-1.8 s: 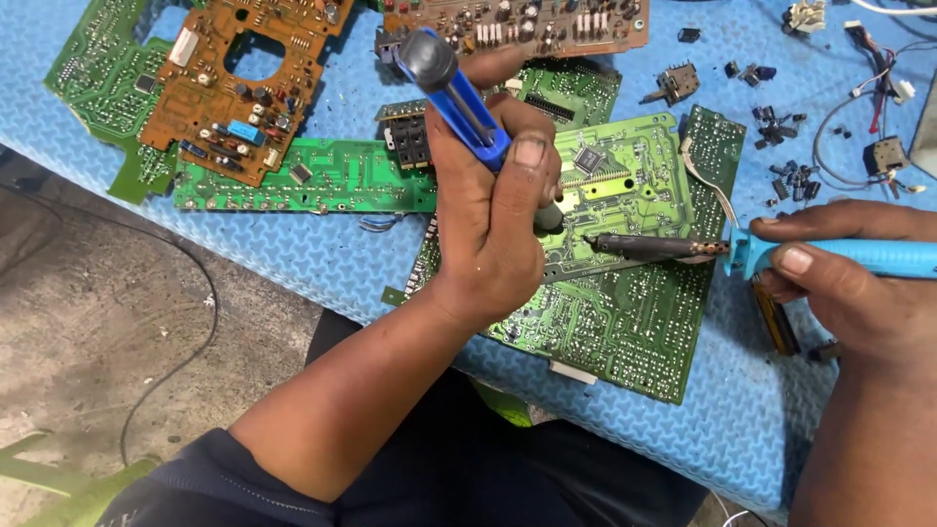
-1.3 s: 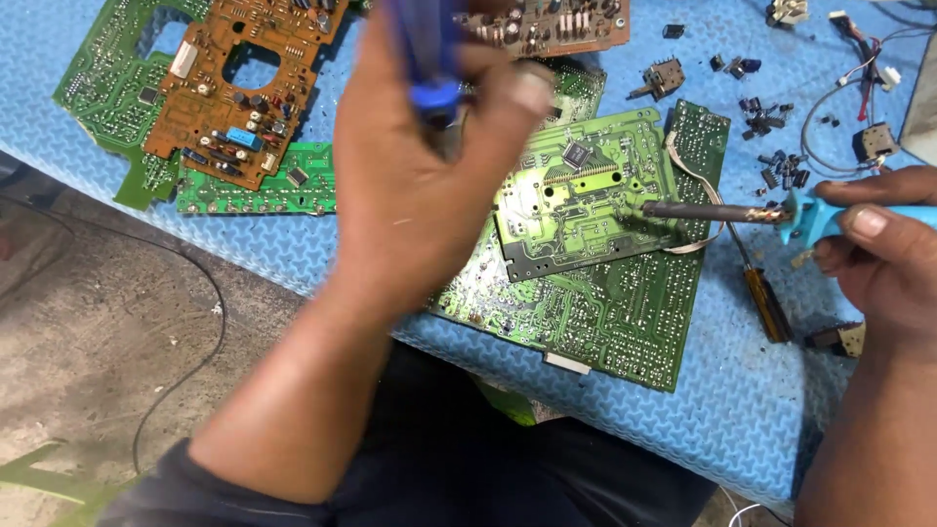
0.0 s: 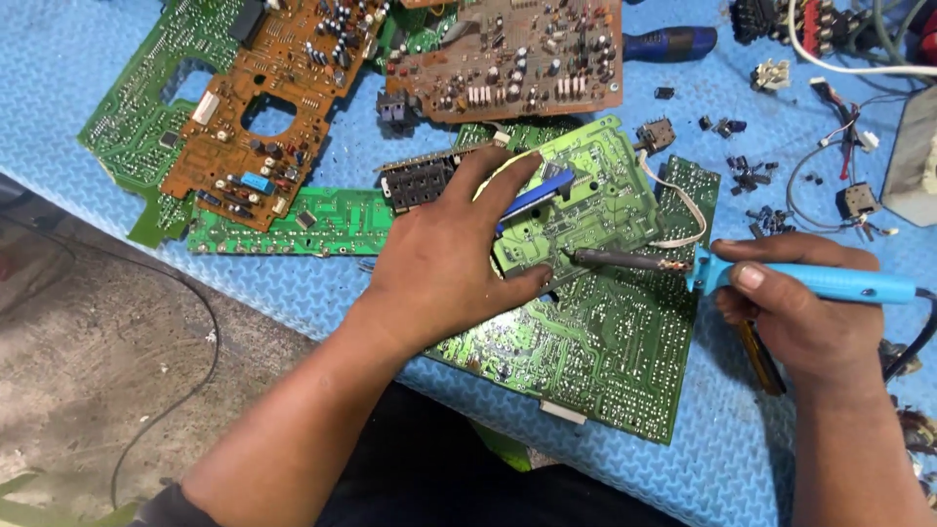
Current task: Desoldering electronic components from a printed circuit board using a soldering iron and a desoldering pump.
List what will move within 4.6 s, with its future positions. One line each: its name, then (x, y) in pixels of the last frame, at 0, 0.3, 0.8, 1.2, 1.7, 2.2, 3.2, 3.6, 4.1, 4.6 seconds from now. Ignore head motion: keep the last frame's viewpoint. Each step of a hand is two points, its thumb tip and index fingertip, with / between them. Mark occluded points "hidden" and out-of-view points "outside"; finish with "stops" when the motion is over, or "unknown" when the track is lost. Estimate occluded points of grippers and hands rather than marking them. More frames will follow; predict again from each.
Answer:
blue and silver desoldering pump: (498, 220) (497, 219) (497, 226) (502, 222) (502, 224) (506, 227) (507, 227) (507, 228) (506, 226) (517, 159)
left hand: (546, 275)/(535, 157) (545, 278)/(533, 162) (543, 280)/(533, 168) (546, 281)/(539, 170) (547, 281)/(536, 173) (547, 283)/(539, 175) (547, 283)/(540, 178) (549, 283)/(541, 178) (546, 281)/(543, 172) (534, 177)/(501, 249)
right hand: (741, 270)/(729, 243) (729, 275)/(718, 248) (724, 284)/(719, 256) (720, 284)/(713, 257) (715, 289)/(705, 261) (721, 289)/(711, 256) (727, 294)/(718, 260) (731, 292)/(719, 257) (725, 292)/(715, 259) (722, 287)/(714, 256)

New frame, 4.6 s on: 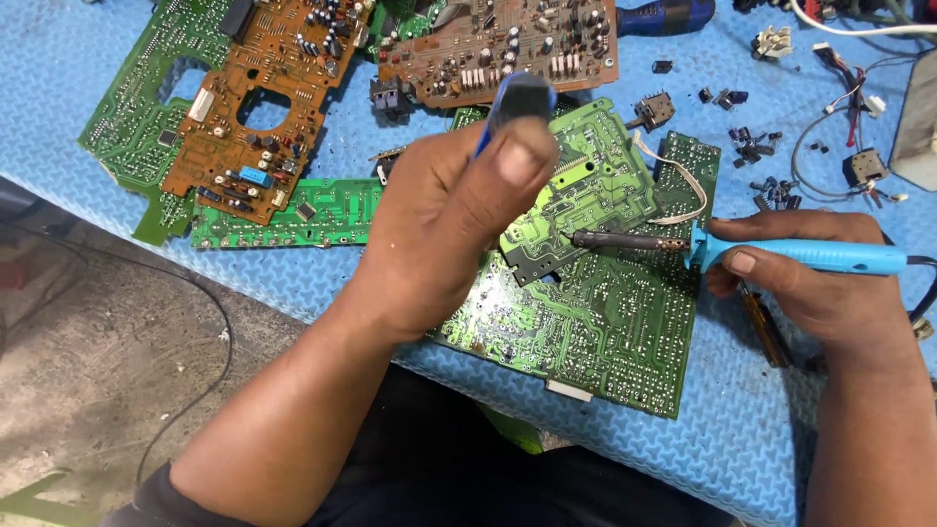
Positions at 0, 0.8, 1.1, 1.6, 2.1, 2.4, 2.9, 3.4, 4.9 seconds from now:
light blue soldering iron: (713, 250) (712, 251) (713, 251) (713, 251) (740, 240) (718, 243) (711, 244) stops
blue and silver desoldering pump: (505, 132) (505, 138) (518, 143) (538, 155) (464, 120) (482, 130) (490, 135) (489, 137) (468, 121)
left hand: (521, 148)/(494, 227) (552, 128)/(537, 90) (562, 140)/(549, 99) (587, 158)/(575, 126) (508, 101)/(500, 66) (520, 111)/(513, 78) (527, 121)/(518, 81) (526, 123)/(519, 83) (515, 102)/(487, 53)
right hand: (727, 261)/(719, 230) (728, 264)/(716, 233) (728, 264)/(715, 232) (728, 264)/(715, 231) (760, 248)/(741, 212) (739, 249)/(724, 219) (731, 252)/(718, 222) (726, 260)/(716, 228) (726, 266)/(712, 231)

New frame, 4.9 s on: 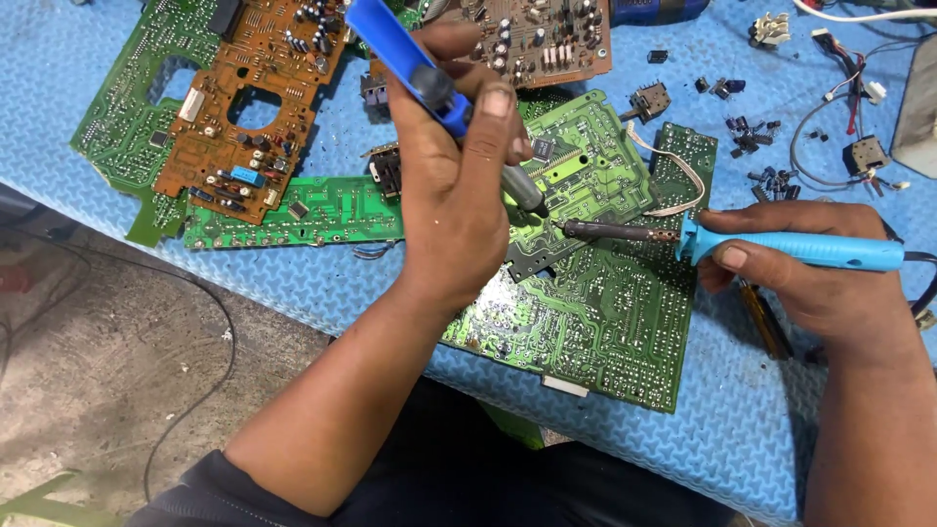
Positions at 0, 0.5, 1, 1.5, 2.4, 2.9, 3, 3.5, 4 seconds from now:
blue and silver desoldering pump: (452, 113) (488, 128) (507, 145) (462, 124) (458, 123) (463, 125) stops
left hand: (499, 93)/(470, 42) (532, 118)/(513, 61) (555, 138)/(543, 90) (511, 110)/(491, 52) (495, 108)/(476, 57) stops

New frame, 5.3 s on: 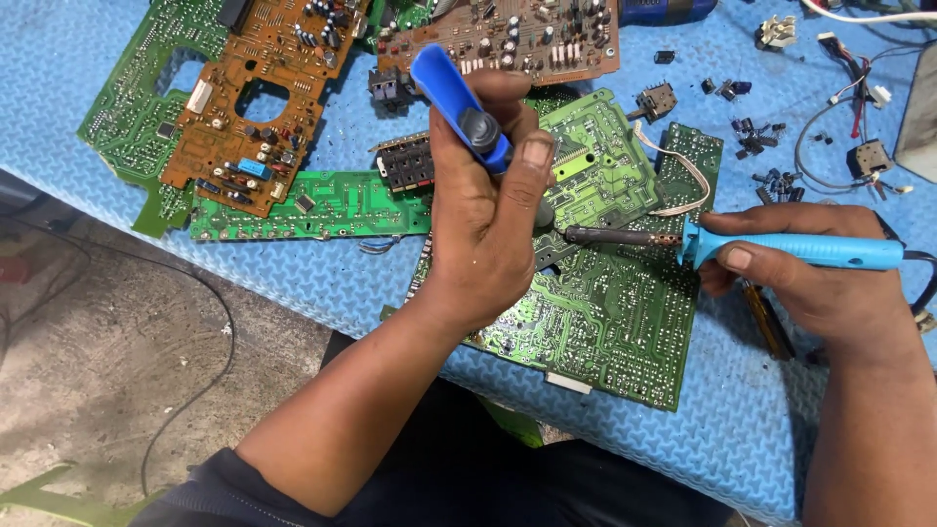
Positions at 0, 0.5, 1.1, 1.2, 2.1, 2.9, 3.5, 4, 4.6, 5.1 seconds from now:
blue and silver desoldering pump: (493, 151) (522, 169) (439, 134) (441, 132) (449, 136) (452, 135) (409, 152) (405, 91) (481, 135) (512, 155)
left hand: (537, 143)/(520, 89) (568, 164)/(559, 134) (469, 113)/(455, 78) (473, 113)/(460, 80) (479, 122)/(464, 76) (481, 121)/(470, 75) (286, 101)/(436, 146) (405, 59)/(420, 32) (524, 127)/(507, 76) (559, 149)/(558, 108)
right hand: (725, 258)/(712, 224) (722, 259)/(710, 224) (746, 240)/(729, 208) (739, 242)/(723, 210) (729, 245)/(715, 215) (724, 254)/(714, 220) (722, 261)/(711, 224) (723, 262)/(709, 226) (723, 260)/(708, 223) (719, 255)/(707, 221)

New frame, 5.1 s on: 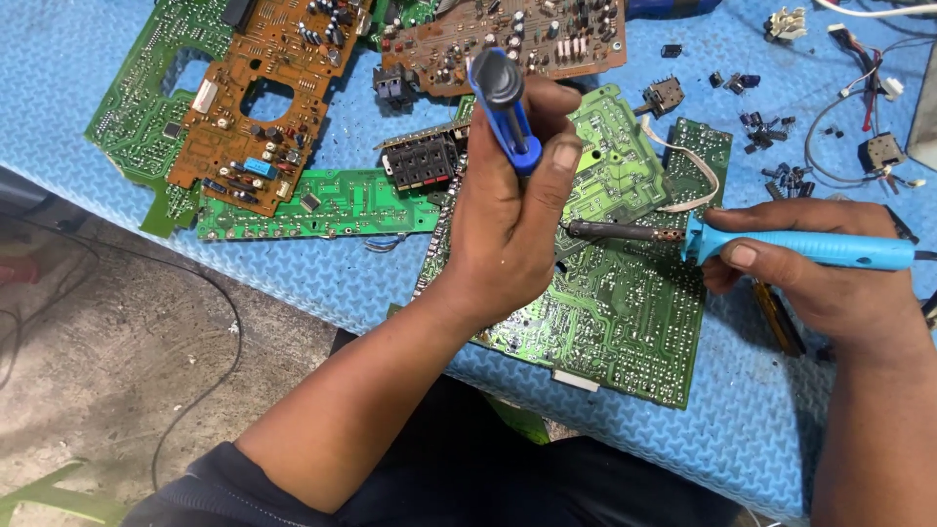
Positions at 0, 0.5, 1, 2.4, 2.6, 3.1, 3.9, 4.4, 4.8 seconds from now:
light blue soldering iron: (709, 240) (755, 225) (765, 235) (843, 179) (839, 185) (824, 193) (925, 165) (934, 158) (927, 162)
blue and silver desoldering pump: (524, 152) (440, 118) (451, 115) (514, 206) (513, 203) (513, 213) (522, 192) (512, 178) (500, 227)
light green circuit board with white wires: (586, 171) (586, 171) (586, 171) (586, 172) (587, 175) (588, 174) (618, 133) (621, 123) (598, 179)
left hand: (572, 146)/(571, 104) (464, 93)/(447, 51) (477, 95)/(466, 50) (553, 282)/(543, 136) (562, 280)/(551, 138) (562, 285)/(540, 135) (572, 187)/(583, 67) (582, 170)/(560, 86) (558, 250)/(562, 180)
right hand: (731, 253)/(719, 217) (784, 227)/(766, 196) (793, 227)/(768, 203) (888, 174)/(858, 149) (881, 178)/(850, 157) (862, 189)/(832, 168) outside/(934, 129) outside outside/(936, 133)

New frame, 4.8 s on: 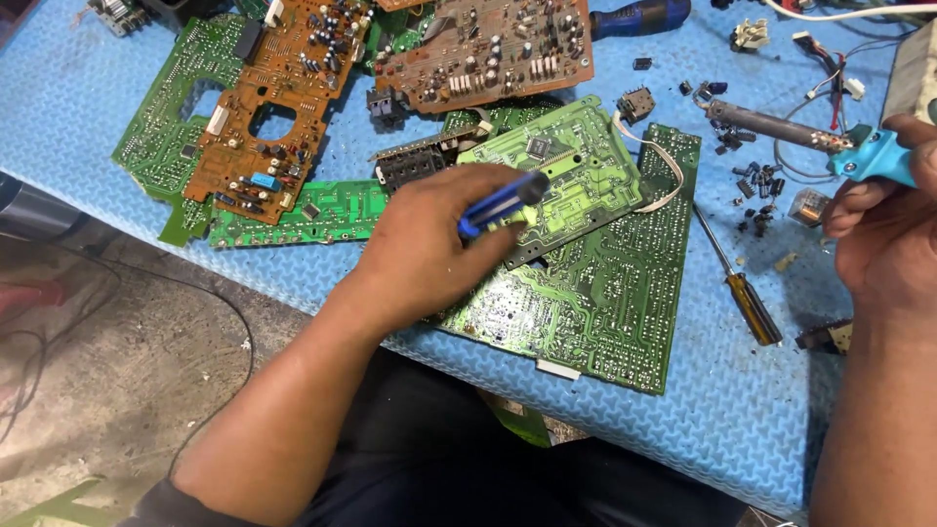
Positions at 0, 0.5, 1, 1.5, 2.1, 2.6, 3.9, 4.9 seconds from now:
light blue soldering iron: (877, 155) (830, 174) (815, 180) (827, 178) (820, 177) (816, 177) (718, 223) (689, 235)
blue and silver desoldering pump: (473, 224) (458, 169) (497, 102) (480, 104) (512, 198) (508, 207) (472, 225) (468, 226)
left hand: (525, 242)/(528, 181) (501, 175)/(503, 155) (538, 87)/(527, 73) (516, 82)/(502, 68) (532, 219)/(537, 183) (522, 230)/(537, 189) (517, 266)/(504, 157) (513, 269)/(502, 161)
right hand: (918, 159)/(884, 128) (872, 167)/(836, 148) (855, 170)/(821, 154) (870, 166)/(833, 152) (863, 166)/(832, 149) (860, 166)/(827, 148) (745, 210)/(726, 200) (706, 235)/(694, 212)

